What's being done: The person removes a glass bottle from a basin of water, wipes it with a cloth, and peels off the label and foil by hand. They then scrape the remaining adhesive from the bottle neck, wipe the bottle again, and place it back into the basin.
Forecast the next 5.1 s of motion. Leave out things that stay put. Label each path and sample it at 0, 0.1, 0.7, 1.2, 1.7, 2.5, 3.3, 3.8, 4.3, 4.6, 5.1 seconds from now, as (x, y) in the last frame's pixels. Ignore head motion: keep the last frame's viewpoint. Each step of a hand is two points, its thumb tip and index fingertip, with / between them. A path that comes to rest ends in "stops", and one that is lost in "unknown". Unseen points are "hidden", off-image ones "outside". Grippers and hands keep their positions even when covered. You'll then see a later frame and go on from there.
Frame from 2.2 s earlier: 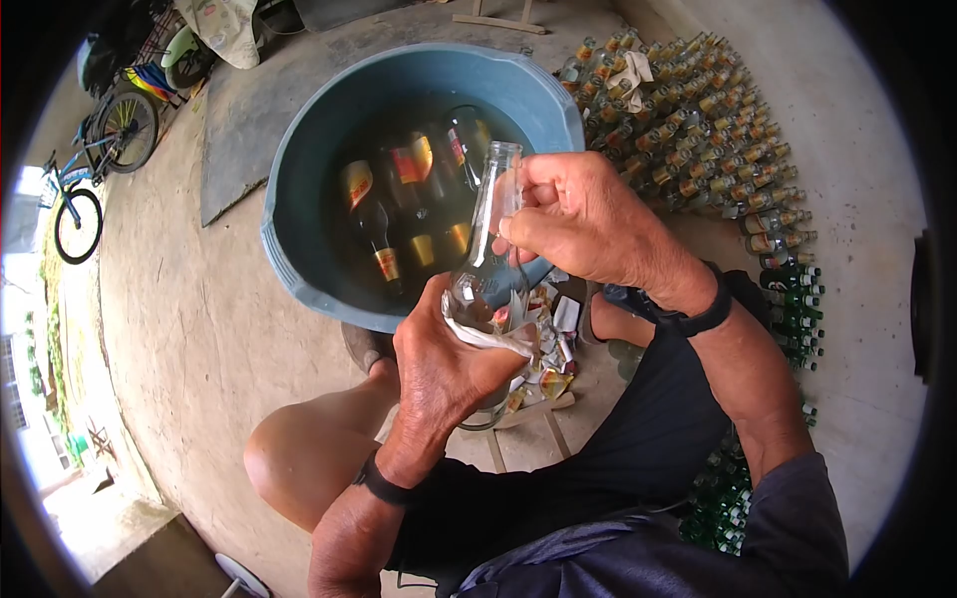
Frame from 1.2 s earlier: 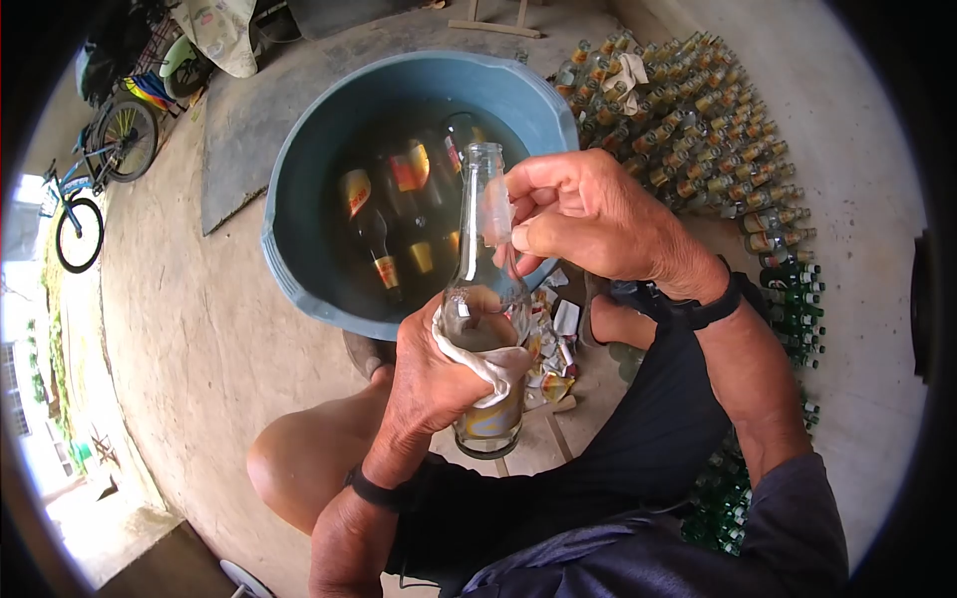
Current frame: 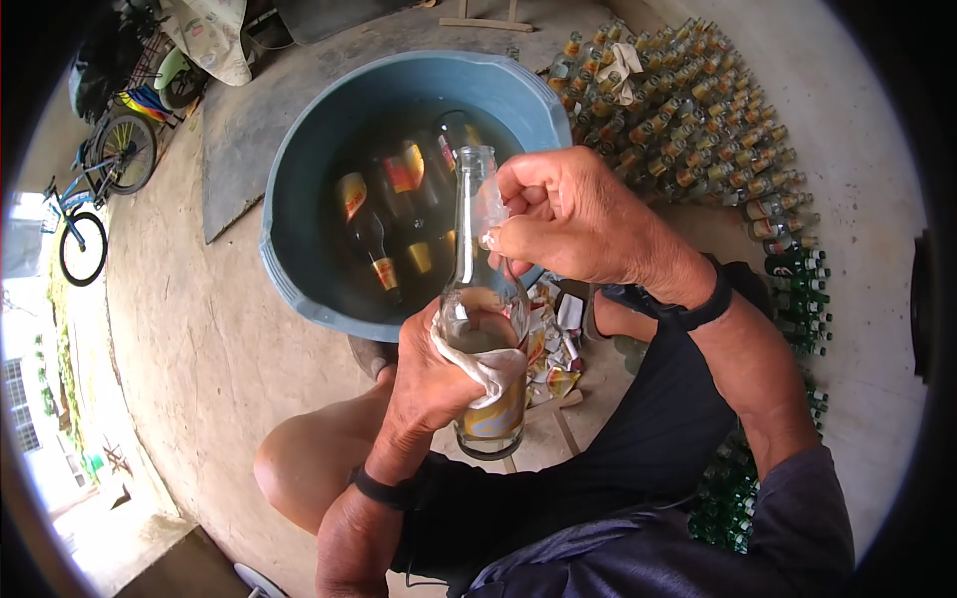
translucent neck label film: (490, 212) (492, 213) (498, 214) (498, 213) (500, 210) (502, 215) (510, 216) stops
right hand: (503, 238)/(493, 230) (506, 237)/(497, 229) (504, 227)/(506, 231) (502, 222)/(504, 230) (507, 221)/(509, 234) (510, 215)/(509, 230) (519, 203)/(520, 231) (525, 202)/(526, 229) (524, 199)/(519, 224) (527, 194)/(516, 222) (526, 190)/(512, 220)

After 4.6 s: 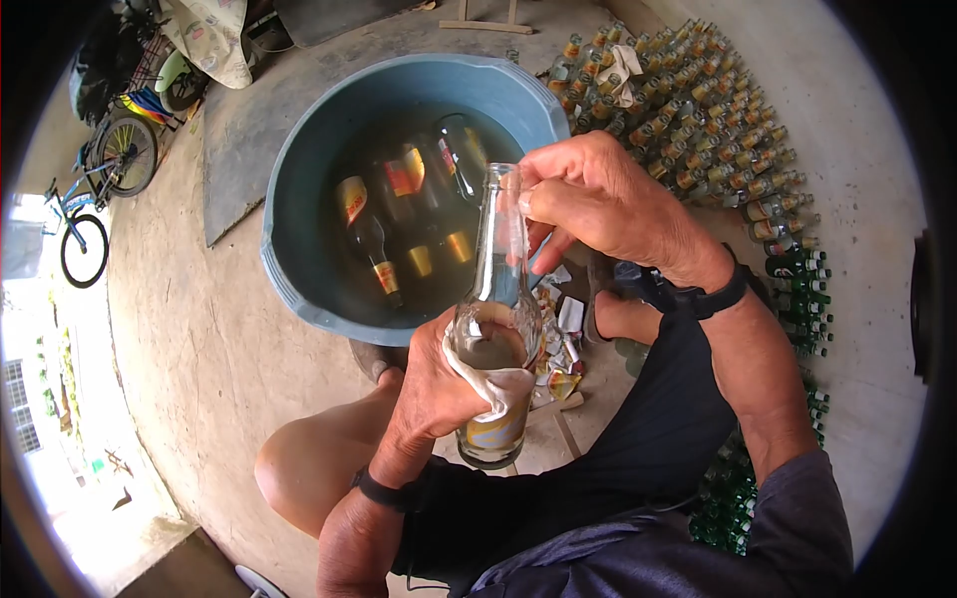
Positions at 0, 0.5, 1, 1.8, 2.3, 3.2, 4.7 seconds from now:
white cloth: (492, 384) (492, 383) (477, 388) (489, 380) (488, 377) (484, 370) (467, 374)
translucent neck label film: (517, 218) (513, 218) (502, 223) (498, 223) (496, 223) (488, 206) (494, 213)
left hand: (526, 379)/(509, 328) (526, 376)/(508, 327) (521, 384)/(510, 329) (527, 371)/(509, 323) (524, 369)/(507, 326) (524, 363)/(499, 310) (504, 375)/(507, 313)
right hand: (526, 198)/(515, 226) (524, 195)/(511, 224) (508, 206)/(493, 226) (496, 190)/(489, 235) (494, 239)/(476, 233) (470, 247)/(492, 226) (509, 228)/(493, 220)

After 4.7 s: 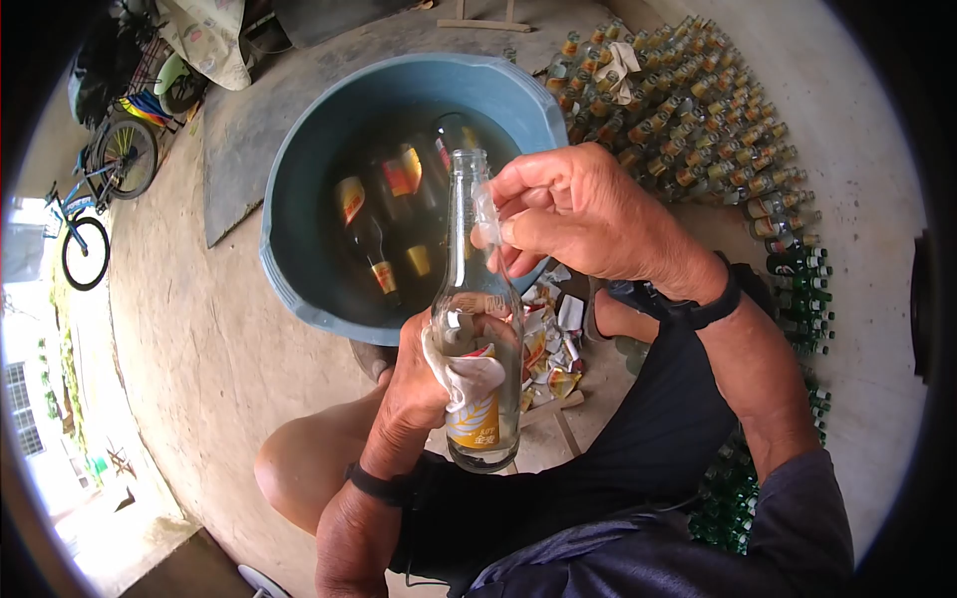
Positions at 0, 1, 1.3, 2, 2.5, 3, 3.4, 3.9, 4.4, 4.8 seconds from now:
white cloth: (462, 374) (475, 376) (475, 378) (478, 377) (483, 377) (479, 378) stops
translucent neck label film: (486, 214) (497, 224) (503, 225) stops
right hand: (500, 228)/(486, 221) (503, 220)/(507, 235) (518, 214)/(507, 216) (515, 211)/(508, 221) (507, 200)/(515, 223) (513, 200)/(502, 216) (520, 158)/(480, 160) (499, 189)/(466, 190) (497, 183)/(462, 187) (499, 199)/(460, 199)

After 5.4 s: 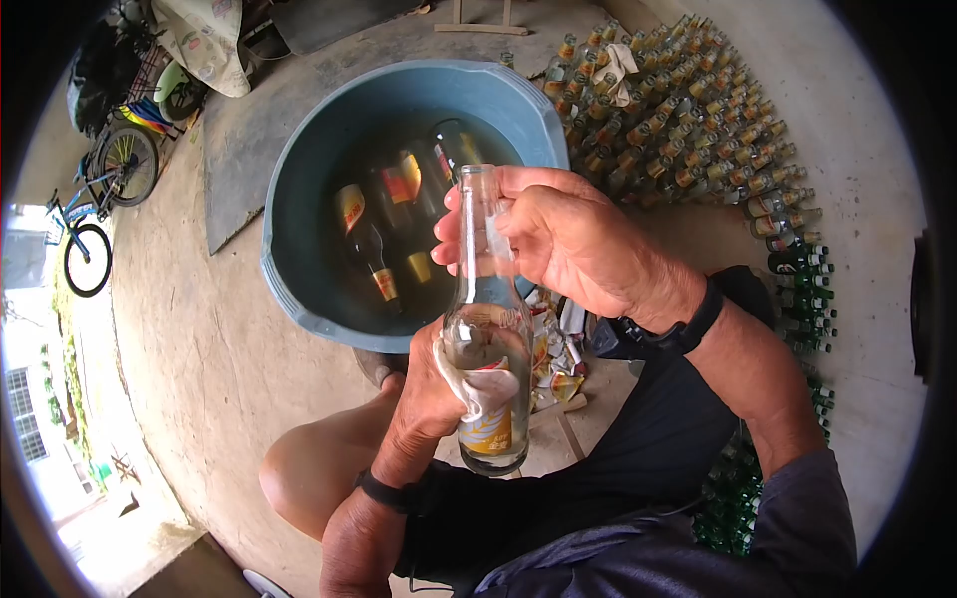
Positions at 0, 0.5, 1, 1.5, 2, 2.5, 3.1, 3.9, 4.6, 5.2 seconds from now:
white cloth: (476, 387) (479, 384) (483, 381) (464, 384) (495, 369) (490, 373) (491, 374) (483, 379) stops
translucent neck label film: (498, 235) (497, 234) (493, 225) (484, 219) (497, 206) (496, 218) (501, 216) (500, 216) (502, 233) (505, 236)
left hand: (516, 382)/(509, 327) (517, 373)/(505, 325) (519, 370)/(503, 324) (499, 385)/(509, 316) (535, 366)/(503, 301) (525, 364)/(496, 314) (525, 367)/(499, 319) (518, 370)/(499, 321) stops
right hand: (495, 207)/(450, 202) (494, 215)/(444, 202) (487, 231)/(446, 213) (472, 234)/(442, 226) (472, 231)/(462, 221) (493, 235)/(482, 242) (498, 225)/(483, 242) (495, 206)/(474, 229) (496, 193)/(470, 208) (498, 193)/(478, 216)

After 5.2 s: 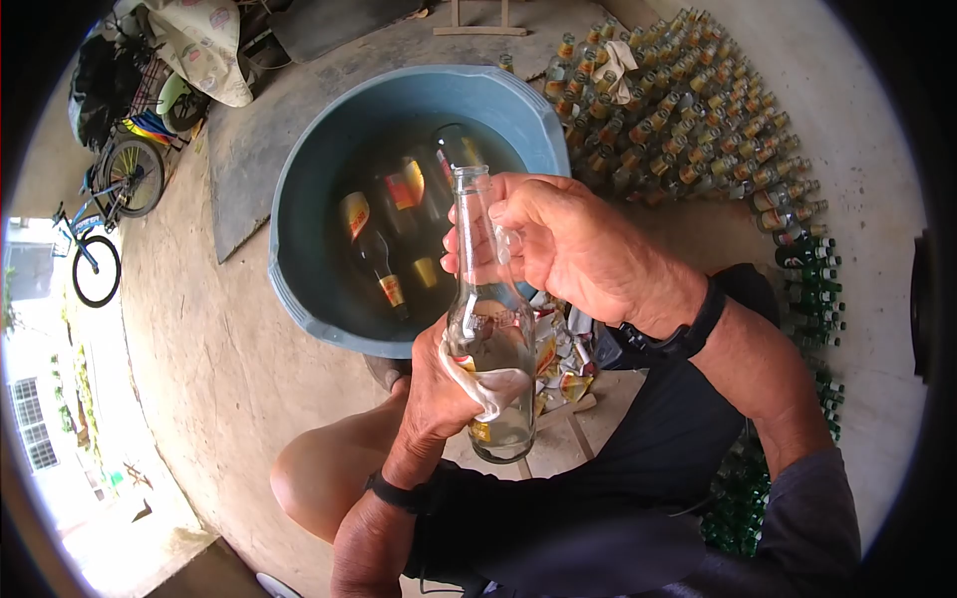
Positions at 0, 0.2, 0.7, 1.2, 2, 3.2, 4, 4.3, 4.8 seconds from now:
white cloth: (489, 386) (484, 389) (470, 393) (469, 394) (466, 396) (452, 399) (489, 387) stops
translucent neck label film: (501, 244) (497, 245) (499, 247) (500, 249) (499, 253) (489, 245) (479, 260) (483, 261) (488, 262)
left hand: (525, 380)/(503, 324) (521, 381)/(502, 324) (516, 390)/(506, 329) (518, 392)/(507, 329) (511, 398)/(504, 330) (487, 384)/(513, 326) (530, 369)/(499, 321) stops
right hand: (493, 201)/(474, 225) (494, 207)/(479, 230) (497, 217)/(479, 225) (501, 220)/(475, 222) (496, 218)/(472, 228) (470, 263)/(451, 252) (480, 220)/(442, 232) (494, 230)/(467, 245) (503, 245)/(477, 249)

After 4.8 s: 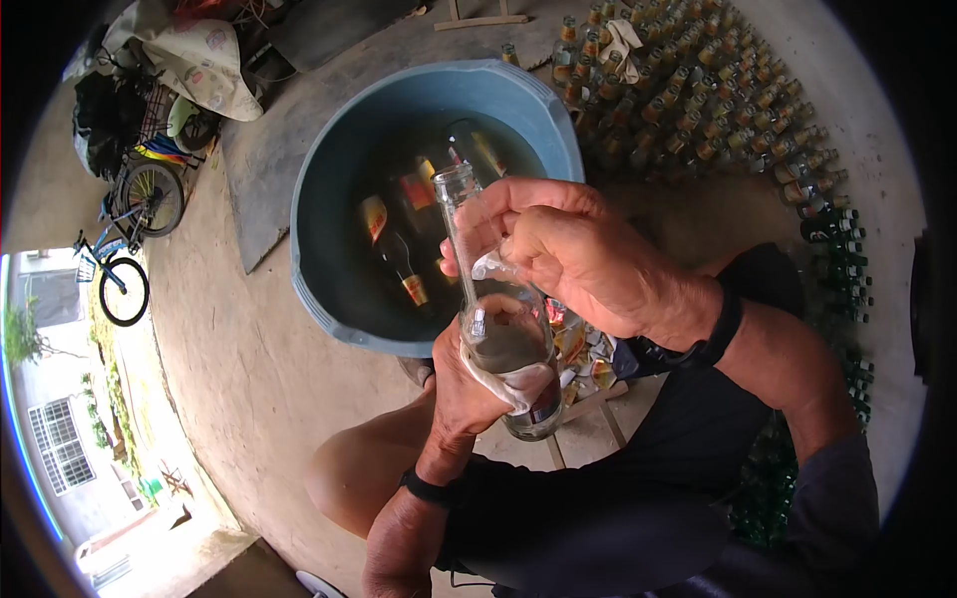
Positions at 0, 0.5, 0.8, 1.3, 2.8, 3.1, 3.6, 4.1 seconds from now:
clear glass bottle: (499, 306) (496, 309) (498, 307) (497, 303) (476, 363) (489, 397) (492, 458) (488, 466)
white cloth: (510, 384) (506, 389) (510, 384) (507, 374) (467, 437) (461, 464) (457, 509) (453, 515)
translucent neck label film: (492, 265) (485, 264) (489, 262) (499, 264) (550, 325) (561, 374) (564, 395) (564, 425)
left hand: (552, 370)/(521, 319) (543, 374)/(520, 319) (546, 369)/(520, 317) (546, 357)/(512, 313) (505, 444)/(508, 357) (499, 476)/(520, 390) (486, 505)/(536, 456) (436, 504)/(535, 458)
right hand: (506, 246)/(480, 253) (500, 227)/(462, 237) (497, 243)/(453, 235) (488, 237)/(470, 254) (568, 319)/(561, 321) (586, 393)/(585, 390) (587, 391)/(569, 384) (583, 419)/(566, 412)

